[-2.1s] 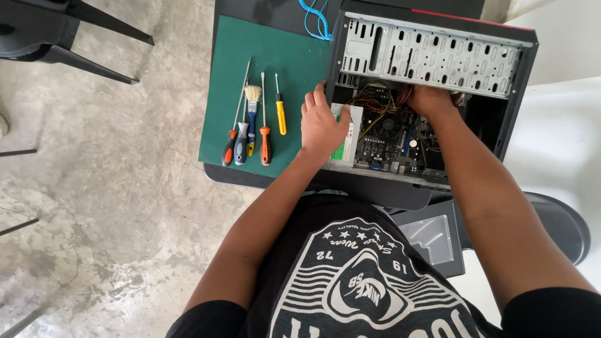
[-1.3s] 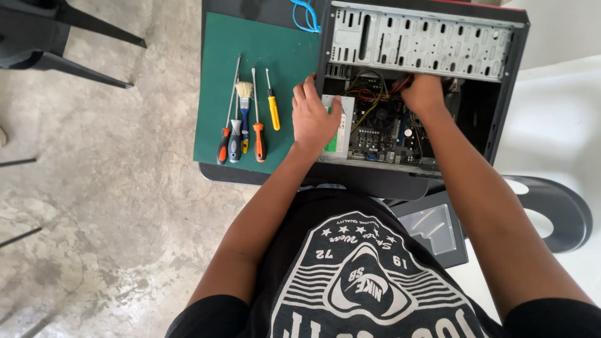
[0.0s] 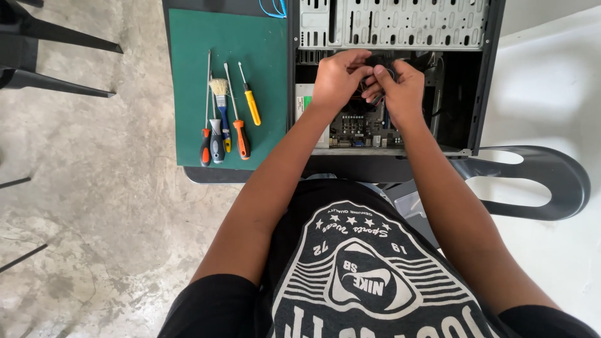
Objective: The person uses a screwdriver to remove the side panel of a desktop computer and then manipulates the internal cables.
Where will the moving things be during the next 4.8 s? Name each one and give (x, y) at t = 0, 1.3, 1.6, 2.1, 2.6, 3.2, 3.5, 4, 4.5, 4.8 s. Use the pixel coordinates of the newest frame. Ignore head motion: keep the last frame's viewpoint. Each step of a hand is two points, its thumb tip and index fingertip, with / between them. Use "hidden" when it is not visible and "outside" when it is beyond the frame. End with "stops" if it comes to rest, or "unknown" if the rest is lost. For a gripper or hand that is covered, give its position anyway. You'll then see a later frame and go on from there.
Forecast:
yellow and black power cable: hidden (347, 99) (353, 89) (353, 88) (352, 89) (352, 88) (352, 90) (349, 78) (369, 72) (412, 75)
left hand: (370, 69)/(370, 55) (324, 90)/(334, 91) (326, 89)/(333, 91) (327, 89)/(334, 91) (329, 88)/(335, 91) (329, 90)/(335, 92) stops
right hand: (377, 67)/(389, 84) (346, 140)/(350, 132) (338, 139)/(351, 135) (339, 136)/(347, 134) (336, 136)/(343, 138) (339, 134)/(347, 140) (337, 133)/(348, 137) (339, 130)/(354, 129) (376, 97)/(390, 101) (431, 96)/(432, 97)

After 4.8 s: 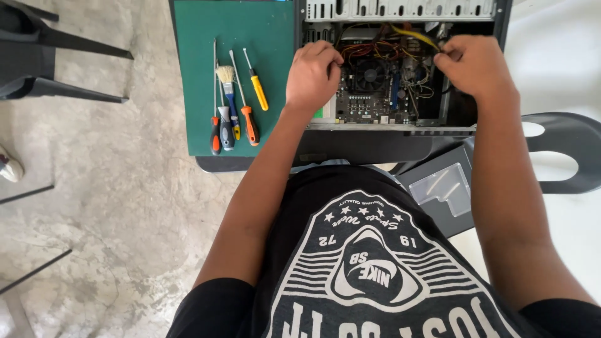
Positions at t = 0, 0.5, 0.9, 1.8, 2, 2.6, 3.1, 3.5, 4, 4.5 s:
bundle of multicolored power wires: (374, 49) (374, 49) (377, 57) (373, 59) (371, 53) (386, 62) (388, 48) (391, 51) (395, 56) (394, 62)
yellow and black power cable: (419, 37) (392, 83) stops
left hand: (332, 61)/(339, 65) (329, 62)/(338, 64) (347, 69)/(353, 48) (355, 49)/(348, 55) (354, 48)/(344, 56) (363, 84)/(375, 49) (370, 55)/(370, 46) (365, 49)/(368, 45) (371, 69)/(378, 56) (373, 76)/(380, 67)
right hand: (440, 57)/(441, 59) (415, 119)/(411, 120) (405, 113)/(401, 115) (368, 83)/(402, 42) (372, 66)/(397, 39) (388, 85)/(385, 72) (436, 74)/(431, 58) (428, 77)/(423, 74) (413, 95)/(405, 88) (419, 53)/(428, 64)

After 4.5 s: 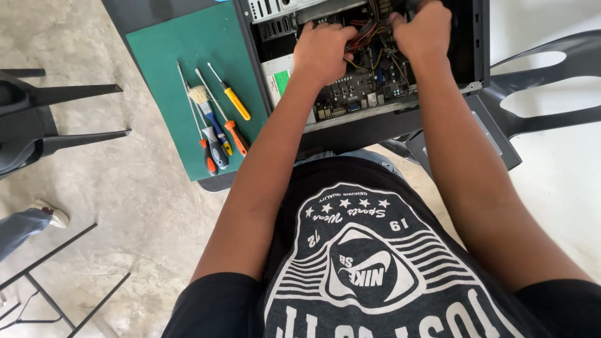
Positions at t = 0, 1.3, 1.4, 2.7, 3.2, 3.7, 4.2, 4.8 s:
bundle of multicolored power wires: (365, 34) (366, 29) (368, 29) (371, 35) (374, 46) (367, 55) (360, 55) (360, 54)
black SATA cable: (409, 8) (422, 14) (423, 14) (416, 28) (426, 37) (427, 35) hidden hidden
left hand: (347, 54)/(352, 41) (350, 51)/(353, 41) (349, 50)/(351, 41) (353, 50)/(354, 43) (351, 63)/(356, 57) (343, 68)/(347, 63) (338, 70)/(344, 50) (339, 66)/(342, 53)
right hand: (393, 13)/(406, 22) (413, 31)/(417, 43) (414, 27)/(418, 24) (408, 37)/(417, 54) (401, 55)/(414, 56) (426, 43)/(418, 32) (414, 35)/(416, 25) (418, 38)/(418, 34)

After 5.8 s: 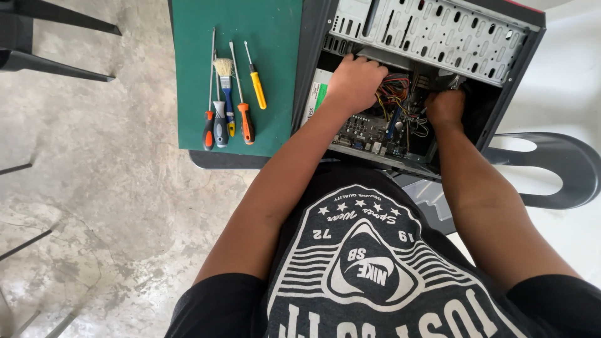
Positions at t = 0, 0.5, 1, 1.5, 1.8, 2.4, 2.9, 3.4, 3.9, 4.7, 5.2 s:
bundle of multicolored power wires: (396, 89) (402, 93) (388, 94) (385, 95) (382, 92) (367, 79) stops
left hand: (371, 94)/(378, 80) (381, 105)/(390, 90) (389, 101)/(392, 103) (388, 100)/(391, 105) (393, 111)/(403, 97) (421, 123)/(415, 92) (407, 131)/(413, 95) (406, 136)/(414, 93) (406, 132)/(404, 98) (409, 120)/(413, 91) (403, 115)/(411, 92)
right hand: (433, 91)/(436, 92) (434, 92)/(436, 88) (433, 90)/(435, 90) (441, 86)/(437, 87) (440, 86)/(437, 87) (434, 88)/(434, 87) (430, 90)/(432, 87) (427, 90)/(431, 86) (424, 91)/(430, 85) (424, 91)/(434, 83) (423, 90)/(434, 79)

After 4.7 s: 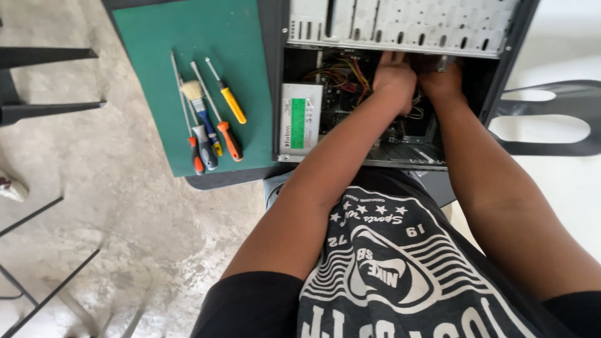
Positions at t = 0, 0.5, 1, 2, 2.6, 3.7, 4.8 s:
black SATA cable: hidden hidden hidden (492, 114) (408, 239) (305, 80) (300, 78)
left hand: (405, 108)/(406, 72) (397, 106)/(404, 75) (398, 100)/(402, 82) (411, 113)/(406, 99) (440, 219)/(431, 211) (335, 113)/(336, 116) (330, 110)/(331, 114)
right hand: (422, 61)/(431, 50) (420, 60)/(431, 46) (426, 57)/(438, 40) (473, 118)/(469, 108) (436, 178)/(419, 170) (412, 87)/(431, 88) (413, 115)/(416, 124)

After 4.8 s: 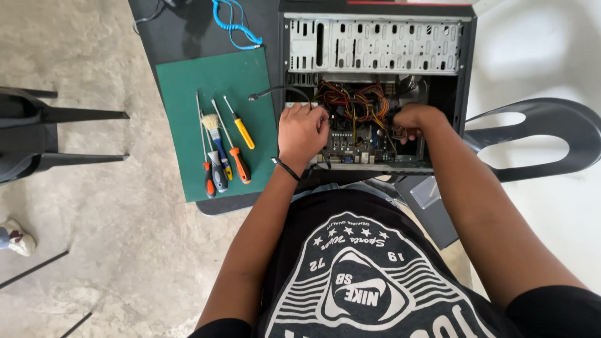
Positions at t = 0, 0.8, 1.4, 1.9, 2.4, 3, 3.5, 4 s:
black SATA cable: (297, 92) (300, 94) (377, 103) (376, 102) (379, 100) (377, 100) (378, 102) (377, 97)
left hand: (323, 117)/(323, 120) (324, 119)/(325, 120) (365, 131)/(368, 113) (358, 122)/(358, 128) (365, 130)/(369, 107) (366, 131)/(369, 110) (367, 130)/(368, 114) (382, 94)/(387, 89)
right hand: (396, 131)/(401, 139) (391, 127)/(401, 133) (395, 120)/(400, 132) (397, 121)/(406, 134) (393, 125)/(404, 137) (394, 155)/(403, 161) (393, 155)/(400, 164) (414, 134)/(437, 110)

